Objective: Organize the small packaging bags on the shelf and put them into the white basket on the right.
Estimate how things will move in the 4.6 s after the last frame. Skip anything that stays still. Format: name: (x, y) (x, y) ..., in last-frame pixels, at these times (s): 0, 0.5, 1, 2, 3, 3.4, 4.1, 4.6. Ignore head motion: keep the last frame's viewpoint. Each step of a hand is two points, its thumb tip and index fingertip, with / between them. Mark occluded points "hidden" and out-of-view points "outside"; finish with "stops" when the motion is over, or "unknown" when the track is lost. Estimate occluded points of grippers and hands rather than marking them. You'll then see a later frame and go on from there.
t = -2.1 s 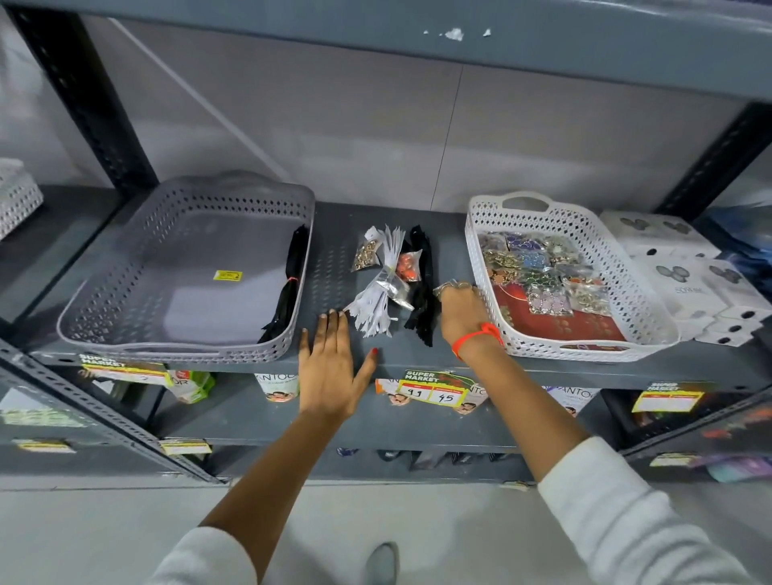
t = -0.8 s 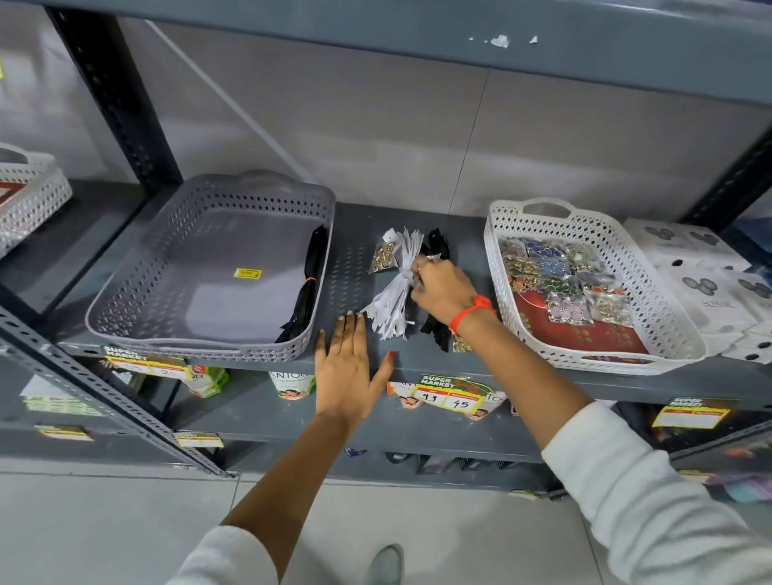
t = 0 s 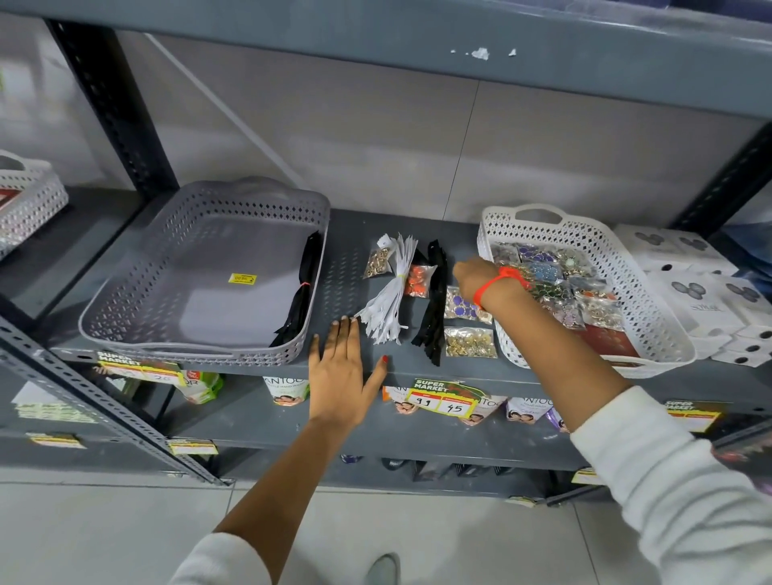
small bag of orange beads: (419, 281) (418, 280) (433, 259) (455, 290) (469, 288) stops
small bag of bronze beads: (380, 259) (380, 259) (380, 259) (380, 259) (372, 256) (408, 221) hidden hidden
bundle of white cable ties: (392, 294) (392, 294) (392, 294) (392, 294) (392, 294) (392, 294) (392, 294) (371, 266)
right hand: (480, 286)/(469, 296) (445, 269)/(446, 268) (445, 253)/(446, 255) (446, 268)/(444, 262) (370, 250)/(384, 252) (421, 211)/(416, 214) (413, 260)/(400, 250) (387, 249)/(367, 248)

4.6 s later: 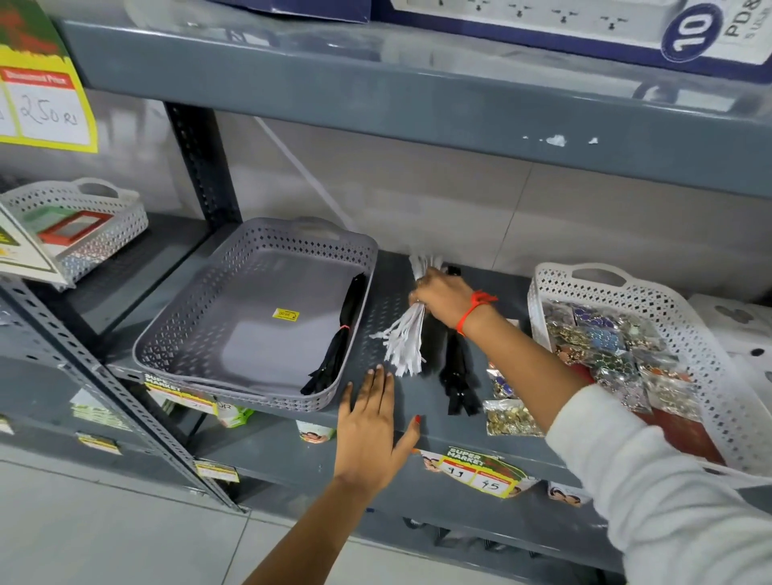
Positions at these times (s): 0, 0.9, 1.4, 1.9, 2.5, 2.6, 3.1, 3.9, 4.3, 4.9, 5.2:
small bag of gold beads: (510, 419) (510, 419) (510, 419) (510, 419) (521, 427) (523, 396) (594, 383) (582, 385) stops
small bag of blue-purple beads: (499, 384) (499, 384) (499, 384) (499, 384) (499, 384) (499, 384) (499, 384) (500, 379) (502, 378) (588, 409) (587, 413)
bundle of white cable ties: (413, 318) (389, 301) stops
bundle of black cable ties: (456, 350) (459, 345) (415, 283) (413, 294) stops
left hand: (415, 411)/(383, 384) (416, 416)/(384, 379) (416, 412)/(385, 370) (418, 413)/(386, 377) (473, 421)/(453, 370) stops
right hand: (430, 299)/(410, 296) (446, 336)/(469, 313) (410, 277)/(424, 272) (484, 361)/(477, 352) (521, 389)/(503, 386) (532, 371)/(511, 369) (598, 355)/(585, 359) (527, 397)/(523, 398) (525, 373)/(511, 365) (616, 387)/(599, 388) (590, 367)/(571, 366)

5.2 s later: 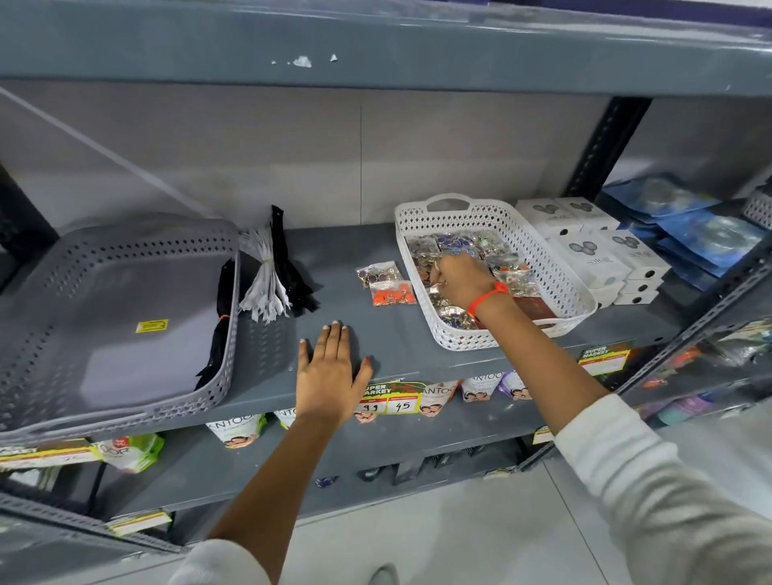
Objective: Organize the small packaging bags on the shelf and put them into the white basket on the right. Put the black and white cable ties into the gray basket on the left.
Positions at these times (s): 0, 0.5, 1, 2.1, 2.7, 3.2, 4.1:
small bag of orange beads: (392, 293) (380, 302) (441, 258) (495, 314) stops
small bag of bronze beads: (378, 274) (378, 274) (378, 274) (366, 273) (451, 243) (533, 305) (538, 309)
left hand: (369, 354)/(343, 322) (368, 355)/(341, 323) (369, 356)/(343, 324) (368, 354)/(341, 327) (369, 357)/(343, 327) (368, 355)/(343, 325) (324, 284)/(295, 268)
right hand: (450, 279)/(438, 283) (389, 300)/(390, 302) (461, 240)/(448, 244) (380, 270)/(371, 270) (470, 229)/(457, 224) (541, 283)/(533, 277) (357, 338)/(366, 315)

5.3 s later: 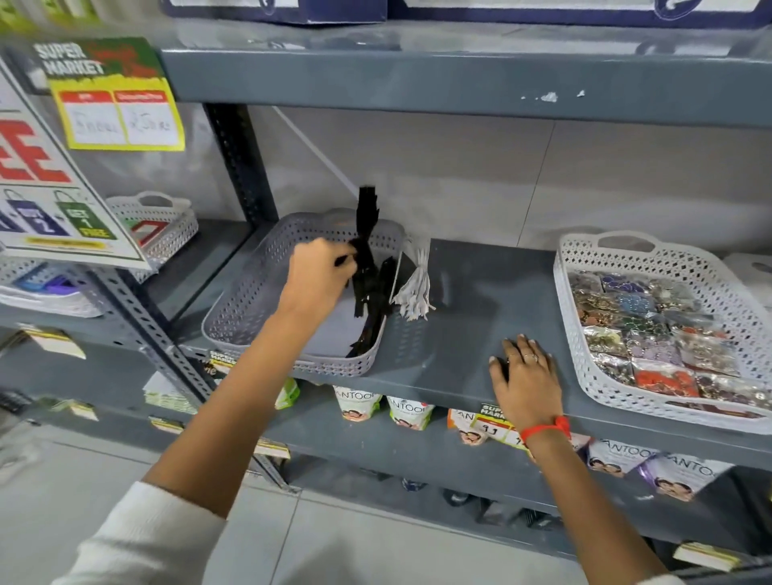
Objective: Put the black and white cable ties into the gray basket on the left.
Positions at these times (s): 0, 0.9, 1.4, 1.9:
bundle of white cable ties: (416, 282) (419, 282) (417, 257) (356, 227)
bundle of black cable ties: (364, 256) (393, 273) stops
left hand: (347, 257)/(355, 252) (422, 269)/(417, 273) (419, 290)/(421, 282) (344, 255)/(347, 229)

